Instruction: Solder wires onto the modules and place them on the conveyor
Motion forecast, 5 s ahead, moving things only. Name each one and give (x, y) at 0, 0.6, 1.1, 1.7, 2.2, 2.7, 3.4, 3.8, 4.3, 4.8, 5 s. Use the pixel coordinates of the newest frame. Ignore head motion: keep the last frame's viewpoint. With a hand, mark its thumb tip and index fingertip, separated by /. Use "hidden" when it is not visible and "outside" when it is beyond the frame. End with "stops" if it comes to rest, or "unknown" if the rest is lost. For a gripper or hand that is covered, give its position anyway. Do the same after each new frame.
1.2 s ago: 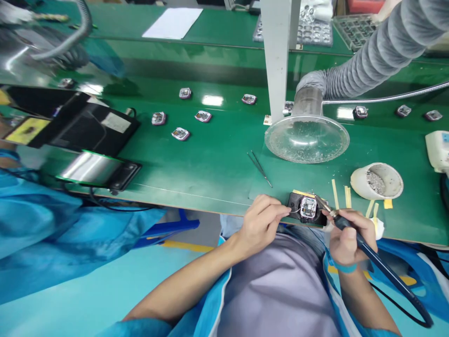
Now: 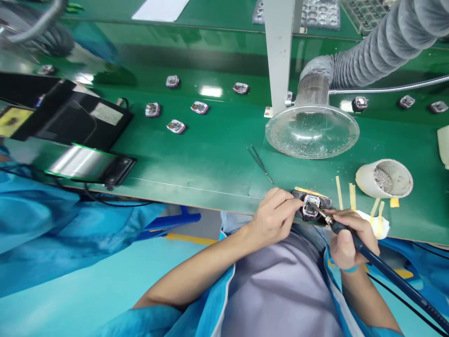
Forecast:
soldering iron with dark blue handle: (361, 247) (363, 240) (334, 233) (344, 230) (343, 230) (360, 247) (361, 249) (365, 247) (366, 247) (360, 248) (359, 248)
black tweezers: (260, 164) (256, 158) (254, 160) (269, 186) (277, 189) (281, 206) (283, 212) (278, 203) (281, 205) stops
thin solder wire: (304, 205) (281, 213) (281, 213) hidden hidden hidden hidden hidden hidden hidden hidden
left hand: (294, 205)/(306, 206) (263, 182)/(277, 173) (244, 170)/(249, 169) (286, 191)/(287, 187) (294, 193)/(296, 192) (296, 202)/(302, 203) (296, 204)/(303, 207) (294, 202)/(299, 201) (296, 203)/(300, 203) (299, 203)/(303, 202) (299, 203)/(303, 202)
right hand: (340, 229)/(335, 219) (348, 227)/(344, 212) (313, 225)/(331, 196) (324, 222)/(341, 195) (322, 223)/(337, 195) (344, 236)/(338, 209) (341, 231)/(332, 218) (350, 230)/(339, 214) (348, 231)/(337, 214) (340, 231)/(333, 216) (338, 230)/(330, 216)

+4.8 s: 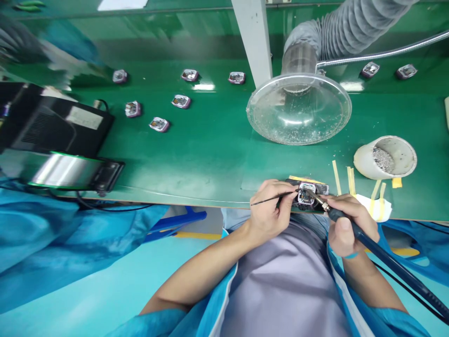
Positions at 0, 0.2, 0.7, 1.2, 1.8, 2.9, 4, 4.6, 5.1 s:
right hand: (338, 217)/(329, 203) (335, 217)/(327, 203) (333, 216)/(326, 203) (346, 218)/(337, 197) (339, 217)/(335, 199) (333, 216)/(329, 202) (339, 217)/(333, 202) (342, 216)/(336, 198) (342, 211)/(338, 193)

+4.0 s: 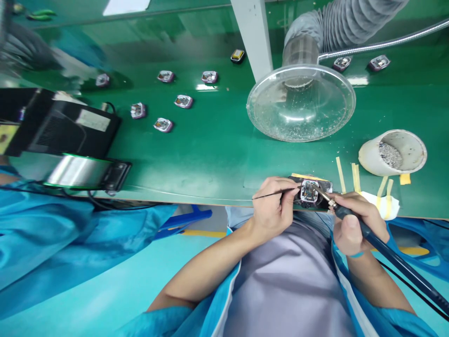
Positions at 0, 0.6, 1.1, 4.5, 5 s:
soldering iron with dark blue handle: (366, 232) (369, 232) (370, 228) hidden (352, 210)
black tweezers: (275, 193) (276, 193) (275, 190) (257, 152) (257, 152)
small square purple module: (209, 77) (209, 77) (209, 77) hidden (261, 184)
right hand: (344, 215)/(337, 199) (346, 213)/(341, 195) (347, 208)/(343, 190) unknown

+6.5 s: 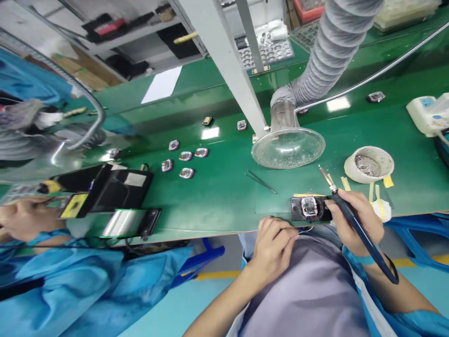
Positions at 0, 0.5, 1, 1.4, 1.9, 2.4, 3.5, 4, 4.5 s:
soldering iron with dark blue handle: (353, 221) (357, 229) (355, 231) (354, 232) (357, 225) (334, 221) (339, 219) (354, 233) (352, 233)
black tweezers: (262, 182) (262, 182) (262, 182) (262, 182) (262, 182) (255, 183) (275, 209) (279, 215) (279, 216)
thin solder wire: (303, 230) (297, 206) (298, 207) (298, 207) (296, 216) (296, 216) hidden hidden hidden
left hand: (292, 233)/(297, 236) (288, 212)/(298, 208) (287, 214)/(298, 209) (288, 215)/(299, 208) (281, 210)/(288, 200) (245, 190)/(249, 189) (290, 207)/(292, 206) (293, 209)/(296, 208) (294, 210)/(296, 208)
right hand: (328, 205)/(339, 191) (334, 221)/(335, 205) unknown

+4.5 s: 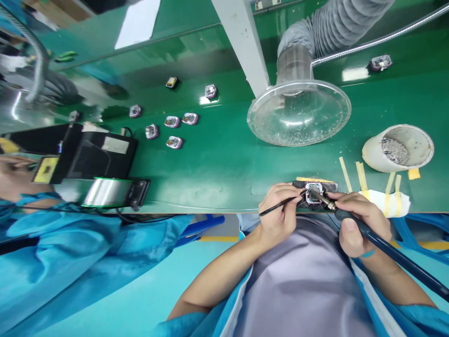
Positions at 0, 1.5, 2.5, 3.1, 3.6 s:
soldering iron with dark blue handle: (366, 232) (370, 230) (374, 227) (368, 231) (373, 228)
right hand: (340, 217)/(337, 204) (342, 214)/(339, 204) (350, 214)/(343, 200) (339, 214)/(337, 202) (349, 215)/(344, 199)

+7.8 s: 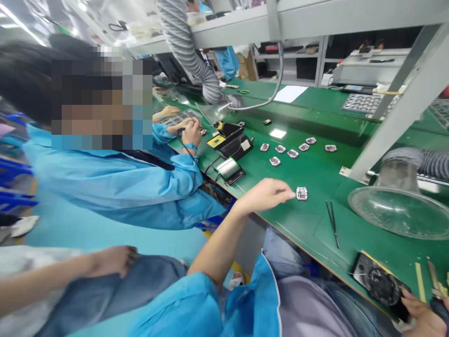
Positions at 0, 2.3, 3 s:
soldering iron with dark blue handle: hidden (434, 327) outside
small square purple module: (330, 148) (327, 180) (402, 292)
left hand: (294, 195)/(289, 203) (320, 187)/(319, 179) (378, 299)/(377, 278)

